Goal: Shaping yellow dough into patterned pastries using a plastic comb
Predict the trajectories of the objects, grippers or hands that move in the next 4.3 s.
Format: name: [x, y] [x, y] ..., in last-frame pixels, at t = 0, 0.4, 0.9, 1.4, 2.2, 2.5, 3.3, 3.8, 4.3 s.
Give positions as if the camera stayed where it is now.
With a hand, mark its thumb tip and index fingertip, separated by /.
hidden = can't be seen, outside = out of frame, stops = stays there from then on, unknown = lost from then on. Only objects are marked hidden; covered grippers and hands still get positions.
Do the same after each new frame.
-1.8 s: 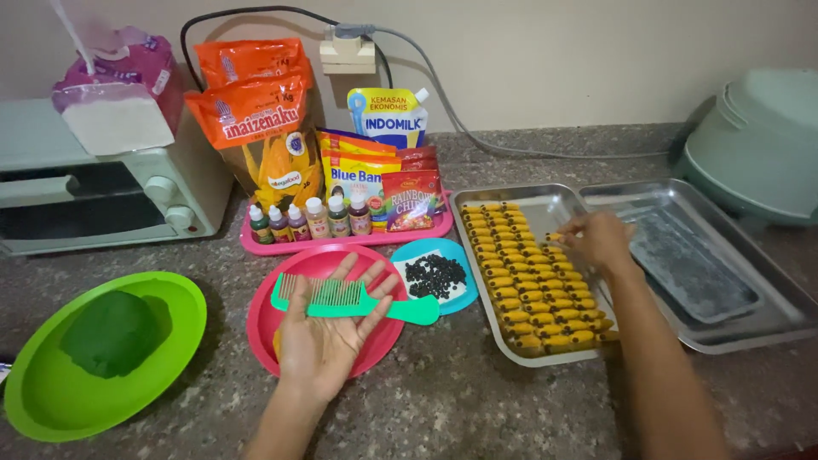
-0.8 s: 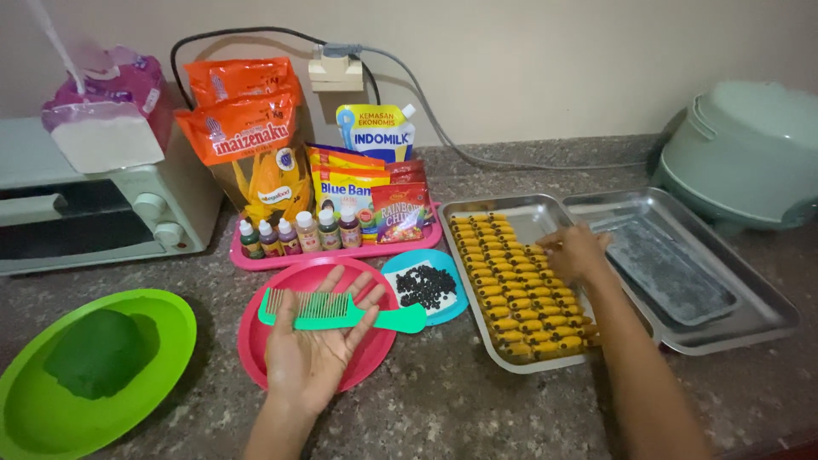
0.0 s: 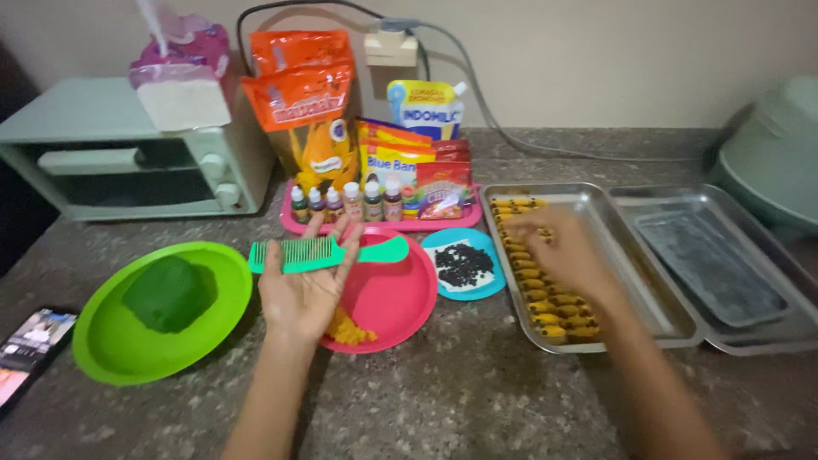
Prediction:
right hand: [525, 236]/[504, 229] [361, 343]/[358, 319] [358, 371]/[351, 324] [357, 367]/[356, 332] [355, 350]/[363, 330] [359, 334]/[365, 331] [328, 293]/[318, 282] [336, 298]/[318, 289] [376, 332]/[364, 323]

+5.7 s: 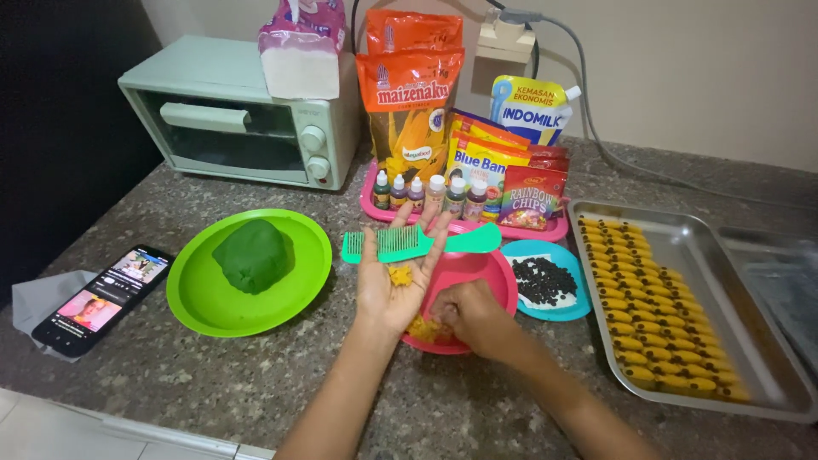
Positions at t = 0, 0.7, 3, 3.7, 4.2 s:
green plastic comb: [421, 243] [422, 242] [455, 265] [432, 250] [422, 249]
small piece of yellow dough: [400, 275] [402, 274] hidden [428, 293] [422, 285]
left hand: [366, 226]/[410, 202] [364, 225]/[411, 202] [392, 229]/[443, 205] [372, 220]/[438, 196] [372, 216]/[442, 205]
right hand: [443, 316]/[435, 319] [439, 286]/[429, 283] [413, 232]/[407, 169] [433, 277]/[420, 258] [422, 288]/[418, 277]

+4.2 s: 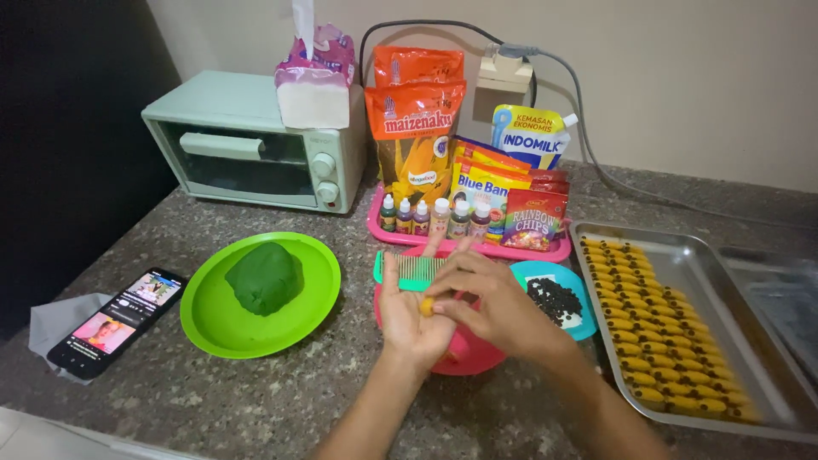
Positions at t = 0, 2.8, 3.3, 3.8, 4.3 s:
green plastic comb: [428, 271] [442, 274] [449, 272] [453, 275] [431, 273]
left hand: [379, 239]/[446, 228] [385, 245]/[440, 228] [422, 255]/[424, 223] [384, 256]/[420, 221] [368, 232]/[414, 242]
right hand: [429, 309]/[425, 299] [426, 243]/[394, 195] [383, 268]/[373, 224] [404, 232]/[399, 189] [400, 266]/[404, 210]

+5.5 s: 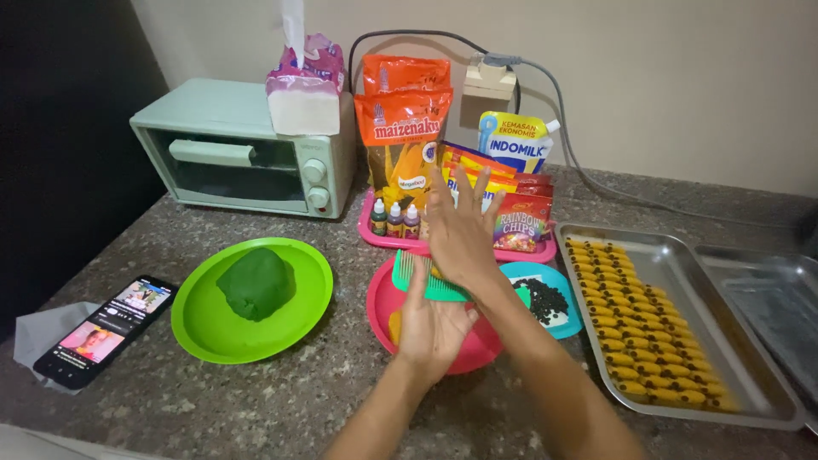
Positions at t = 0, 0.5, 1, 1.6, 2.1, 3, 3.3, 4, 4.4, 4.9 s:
green plastic comb: [450, 286] [452, 288] [437, 317] [451, 334] [456, 334] [439, 329] [440, 329] [458, 319] [442, 289] [439, 298]
small piece of yellow dough: [436, 271] [437, 268] [428, 300] [443, 326] [440, 321] [435, 313] [435, 315] [437, 299] [420, 275] [417, 283]
left hand: [417, 258]/[458, 239] [427, 261]/[462, 247] [411, 287]/[445, 280] [424, 302]/[464, 291] [433, 300]/[477, 290] [416, 299]/[452, 282] [413, 299]/[452, 284] [421, 282]/[460, 275] [401, 263]/[444, 250] [400, 268]/[442, 256]
right hand: [433, 196]/[433, 167] [434, 201]/[433, 177] [439, 300]/[442, 267] [447, 307]/[446, 283] [438, 255]/[426, 249] [439, 323]/[444, 310] [440, 336]/[446, 301] [526, 276]/[519, 262] [552, 288]/[540, 285] [541, 303]/[537, 302]

